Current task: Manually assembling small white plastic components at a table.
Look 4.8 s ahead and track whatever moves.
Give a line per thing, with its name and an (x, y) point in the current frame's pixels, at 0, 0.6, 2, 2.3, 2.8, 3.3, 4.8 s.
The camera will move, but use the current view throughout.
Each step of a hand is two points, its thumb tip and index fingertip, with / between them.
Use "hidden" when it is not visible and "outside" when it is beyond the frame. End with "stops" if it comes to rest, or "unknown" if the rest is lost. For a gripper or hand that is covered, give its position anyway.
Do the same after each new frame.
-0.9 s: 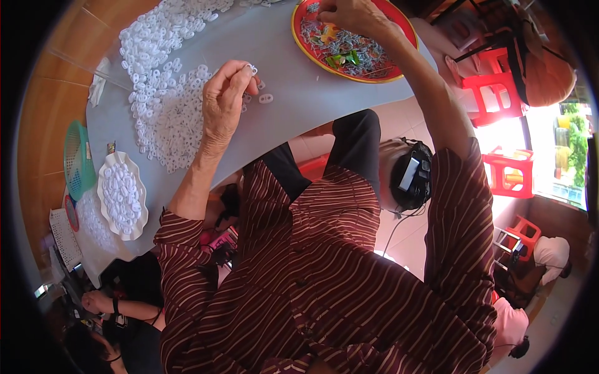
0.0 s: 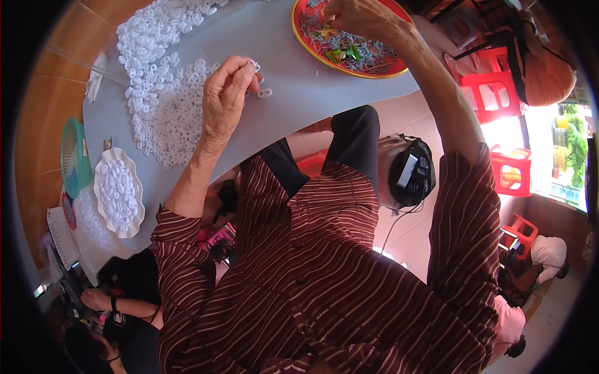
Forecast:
white oval plastic base piece: (255, 66) (256, 68) (262, 69) (262, 69) (263, 71) (267, 72) (269, 70)
left hand: (250, 67)/(255, 71) (251, 67)/(256, 72) (257, 71)/(260, 76) (258, 70)/(261, 77) (261, 72)/(263, 77) (262, 71)/(264, 75) (255, 87)/(254, 79)
right hand: (331, 22)/(328, 21) (324, 10)/(328, 13) (271, 61)/(270, 50) (271, 64)/(271, 48) (271, 65)/(268, 66) (273, 60)/(270, 70) (272, 66)/(267, 67)

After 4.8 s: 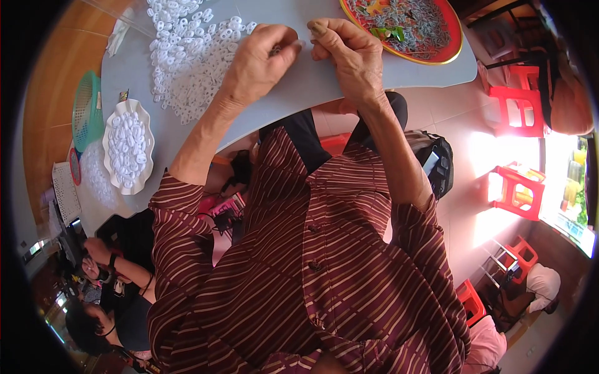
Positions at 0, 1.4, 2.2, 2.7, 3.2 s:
white oval plastic base piece: (314, 35) hidden (310, 48) (313, 39) hidden
white oval plastic cover piece: hidden (302, 32) (310, 45) (314, 36) hidden
left hand: (294, 50)/(294, 43) (295, 25)/(292, 34) (305, 40)/(303, 47) (305, 35)/(301, 46) (218, 16)/(237, 15)
right hand: (317, 30)/(311, 31) (304, 43)/(306, 25) (304, 54)/(313, 45) (315, 44)/(312, 38) outside

